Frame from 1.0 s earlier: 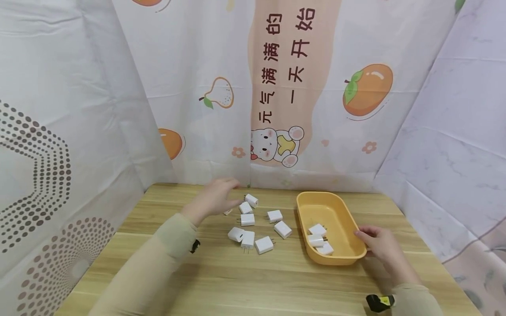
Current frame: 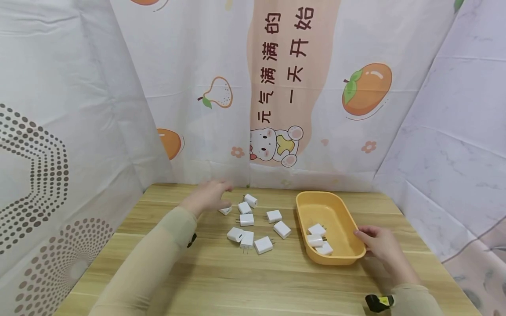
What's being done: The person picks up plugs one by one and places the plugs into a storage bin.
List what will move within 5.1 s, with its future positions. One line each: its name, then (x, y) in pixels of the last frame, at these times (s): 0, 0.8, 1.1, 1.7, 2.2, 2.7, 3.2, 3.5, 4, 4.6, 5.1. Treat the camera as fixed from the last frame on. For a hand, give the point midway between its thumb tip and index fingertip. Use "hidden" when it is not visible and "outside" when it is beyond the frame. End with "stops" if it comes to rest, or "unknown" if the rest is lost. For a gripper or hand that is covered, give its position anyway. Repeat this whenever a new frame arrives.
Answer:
white plug adapter: (225, 210) (228, 208) (228, 208) (227, 210) (231, 206) (249, 189) (248, 186) (248, 187) (262, 187) (293, 187) (314, 188)
left hand: (236, 199) (230, 204) (230, 206) (230, 211) (234, 208) (255, 191) (253, 187) (253, 190) (268, 190) (300, 188) (321, 191)

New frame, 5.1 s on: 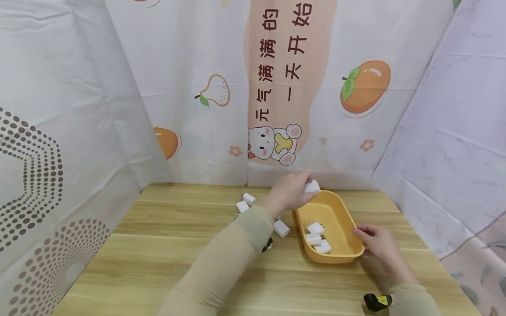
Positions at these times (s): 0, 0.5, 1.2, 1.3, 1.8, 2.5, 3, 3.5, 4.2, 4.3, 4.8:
white plug adapter: (312, 187) (318, 196) (323, 219) (323, 219) (324, 232) stops
left hand: (319, 190) (325, 199) (327, 224) (328, 224) (327, 226) (321, 220) (311, 205) (287, 194) (253, 191) (251, 191) (247, 200)

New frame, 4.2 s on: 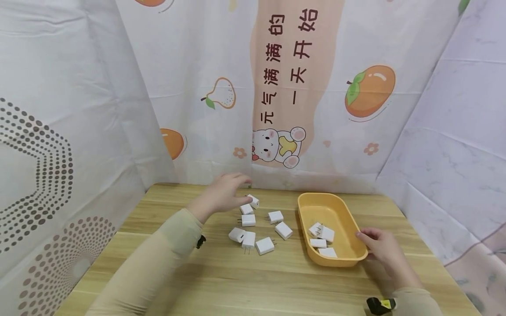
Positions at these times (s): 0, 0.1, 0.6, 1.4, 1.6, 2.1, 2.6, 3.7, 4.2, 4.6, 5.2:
white plug adapter: (237, 235) (237, 235) (237, 235) (237, 235) (237, 235) (240, 235) (241, 235) (250, 210) (251, 205) (263, 198) (297, 188)
left hand: (257, 192) (256, 192) (251, 201) (244, 227) (245, 230) (244, 235) (244, 239) (255, 212) (256, 206) (269, 200) (304, 190)

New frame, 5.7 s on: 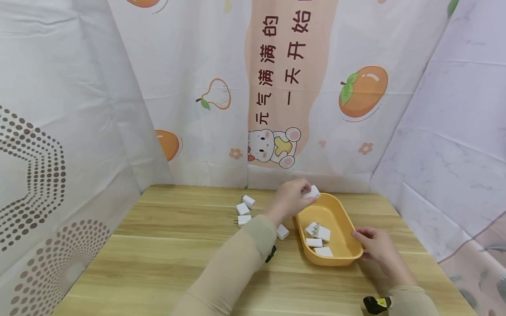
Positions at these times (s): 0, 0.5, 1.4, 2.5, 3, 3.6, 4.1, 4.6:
white plug adapter: (311, 192) (317, 199) hidden (302, 208) stops
left hand: (320, 196) (324, 206) (326, 217) (306, 202) (288, 199) (263, 200) (256, 201) (256, 216)

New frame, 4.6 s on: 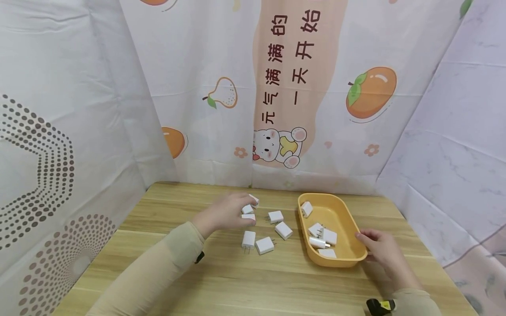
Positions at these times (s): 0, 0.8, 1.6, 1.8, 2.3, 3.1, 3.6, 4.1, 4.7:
white plug adapter: (249, 239) (249, 239) (254, 238) (253, 238) (252, 235) (254, 203) (257, 203) (278, 205) (313, 207)
left hand: (260, 216) (259, 236) (257, 245) (257, 245) (256, 242) (265, 205) (268, 205) (289, 206) (325, 208)

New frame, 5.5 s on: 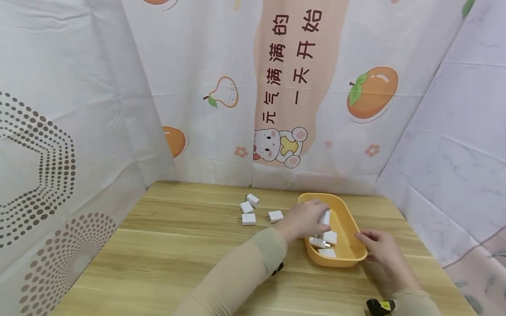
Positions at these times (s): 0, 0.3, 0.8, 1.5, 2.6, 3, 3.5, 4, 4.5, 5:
white plug adapter: (324, 218) (325, 221) (322, 225) (317, 229) stops
left hand: (336, 220) (336, 223) (333, 224) (330, 217) (295, 206) (281, 203) (278, 205) (277, 218) (276, 232) (273, 246)

